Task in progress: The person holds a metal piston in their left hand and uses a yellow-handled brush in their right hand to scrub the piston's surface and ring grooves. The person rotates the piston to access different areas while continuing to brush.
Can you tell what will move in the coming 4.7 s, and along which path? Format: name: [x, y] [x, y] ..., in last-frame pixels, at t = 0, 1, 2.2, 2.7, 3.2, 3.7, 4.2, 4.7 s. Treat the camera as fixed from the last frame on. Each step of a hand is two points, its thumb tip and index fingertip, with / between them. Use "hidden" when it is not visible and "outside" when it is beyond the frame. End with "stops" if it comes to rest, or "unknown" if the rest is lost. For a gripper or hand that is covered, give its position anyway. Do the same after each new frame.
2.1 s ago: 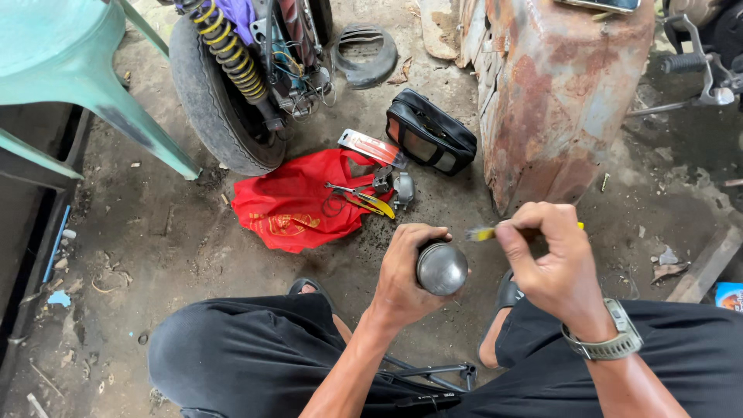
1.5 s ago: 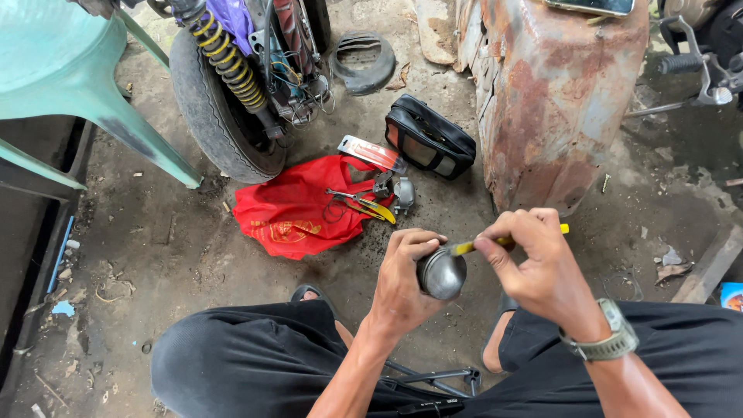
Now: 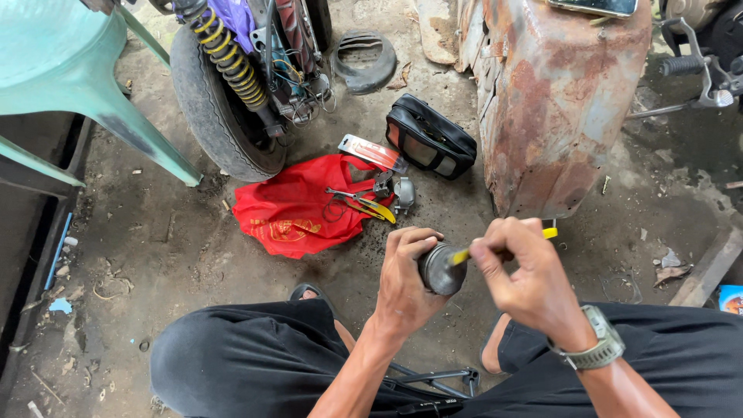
yellow-handled brush: [502, 245] [490, 257] [490, 254] [503, 239] [506, 238] [496, 252] [507, 246] [513, 240]
left hand: [457, 266]/[434, 244] [460, 271]/[435, 248] [454, 272]/[432, 246] [461, 275]/[435, 250] [457, 277]/[434, 250] [462, 280]/[436, 250] stops
right hand: [475, 245]/[484, 262] [454, 259]/[472, 278] [454, 255]/[474, 275] [466, 234]/[490, 257] [467, 236]/[486, 257] [454, 253]/[473, 274] [469, 246]/[486, 266] [476, 236]/[493, 256]

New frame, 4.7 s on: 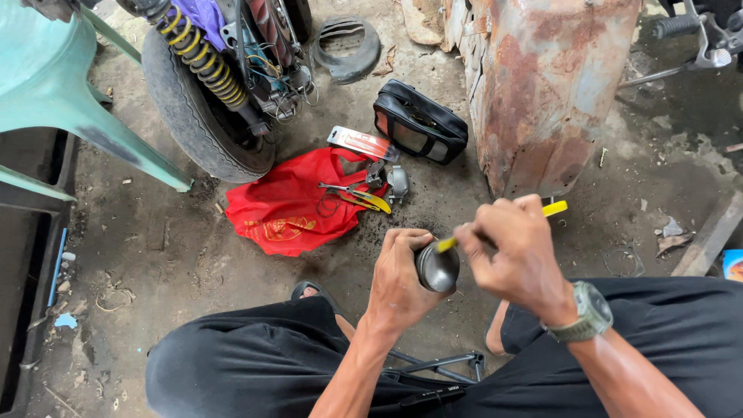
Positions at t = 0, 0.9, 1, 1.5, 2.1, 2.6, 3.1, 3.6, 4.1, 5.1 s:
yellow-handled brush: [500, 226] [499, 226] [498, 232] [492, 233] [490, 237] [523, 218] [507, 226] [496, 233] [494, 238] [500, 231]
left hand: [451, 272]/[425, 242] [451, 271]/[423, 242] [451, 270]/[422, 241] [449, 267]/[420, 240] [446, 267]/[423, 242] [456, 270]/[418, 239] [456, 270]/[433, 228] [461, 279]/[439, 241] [452, 271]/[433, 239] [457, 288]/[436, 242]
right hand: [462, 226]/[481, 245] [460, 226]/[479, 245] [459, 233]/[479, 252] [453, 234]/[473, 253] [451, 236]/[469, 256] [486, 210]/[504, 231] [474, 221]/[492, 240] [457, 233]/[473, 244] [454, 238]/[473, 257] [466, 229]/[483, 246]

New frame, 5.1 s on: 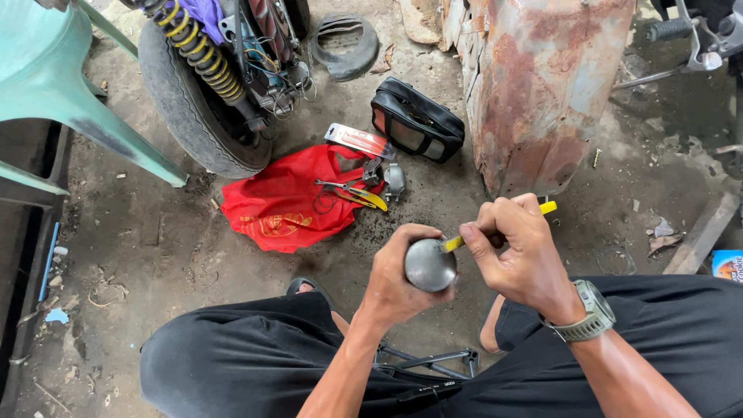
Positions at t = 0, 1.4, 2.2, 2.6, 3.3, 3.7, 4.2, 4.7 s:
metal piston: [430, 265] [417, 250] [412, 243] [417, 246] stops
yellow-handled brush: [498, 226] [499, 224] [490, 229] [493, 228] [485, 227] [491, 220] [482, 228] [478, 229]
left hand: [455, 283]/[434, 237] [447, 271]/[426, 233] [449, 264]/[423, 231] [456, 268]/[428, 236] [458, 260]/[422, 239] [452, 254]/[414, 235] [445, 257]/[410, 234] [440, 255]/[404, 235]
right hand: [465, 224]/[481, 241] [463, 225]/[484, 241] [456, 228]/[474, 243] [452, 230]/[473, 245] [446, 226]/[470, 244] [457, 214]/[476, 233] [446, 226]/[465, 243] [441, 227]/[457, 247]

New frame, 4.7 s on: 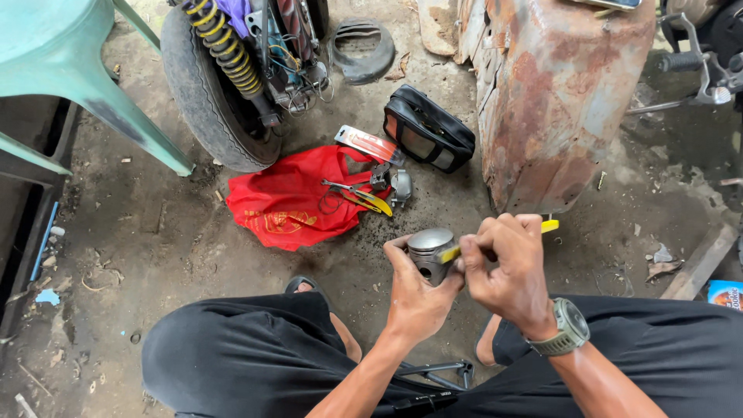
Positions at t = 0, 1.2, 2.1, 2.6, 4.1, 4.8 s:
yellow-handled brush: [498, 242] [507, 235] [510, 231] [491, 244] [502, 236] [510, 234]
left hand: [455, 264]/[419, 242] [458, 267]/[419, 236] [454, 269]/[412, 240] [458, 272]/[416, 241] [450, 265]/[404, 238] [453, 273]/[411, 242]
right hand: [460, 237]/[474, 257] [476, 226]/[490, 248] [477, 222]/[490, 242] [453, 241]/[468, 259] [464, 230]/[480, 248] [473, 227]/[488, 247]

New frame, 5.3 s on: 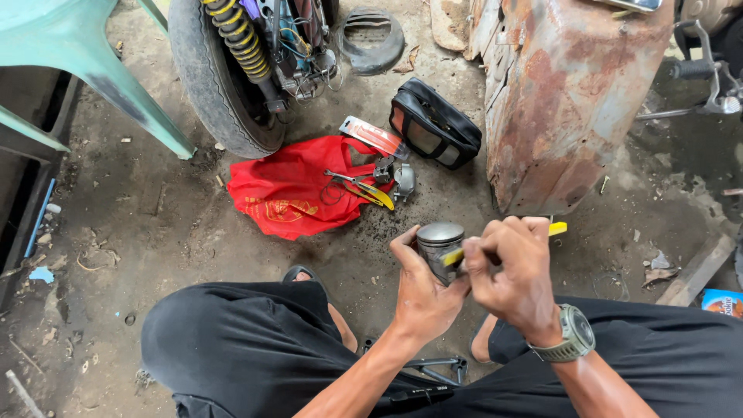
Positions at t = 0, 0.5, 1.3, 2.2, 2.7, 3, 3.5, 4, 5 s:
yellow-handled brush: [504, 244] [517, 232] [521, 228] [517, 232] [501, 243] [506, 242] [521, 230] [512, 238] [505, 242]
right hand: [463, 240]/[481, 260] [482, 224]/[495, 242] [487, 217]/[502, 239] [482, 221]/[495, 242] [462, 239]/[479, 261] [467, 235]/[485, 262] [485, 221]/[499, 242] [476, 231]/[489, 252] [467, 236]/[481, 259]

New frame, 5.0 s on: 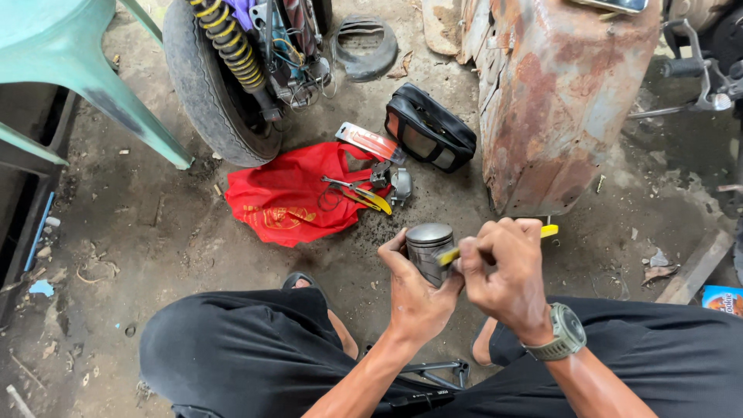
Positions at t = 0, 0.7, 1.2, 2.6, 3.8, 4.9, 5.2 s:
yellow-handled brush: [497, 245] [493, 243] [506, 233] [505, 239] [506, 236] [510, 235] [516, 229]
right hand: [459, 240]/[475, 263] [455, 238]/[470, 259] [474, 224]/[488, 246] [472, 235]/[484, 253] [474, 232]/[487, 252] [480, 229]/[495, 248] [483, 218]/[497, 240]

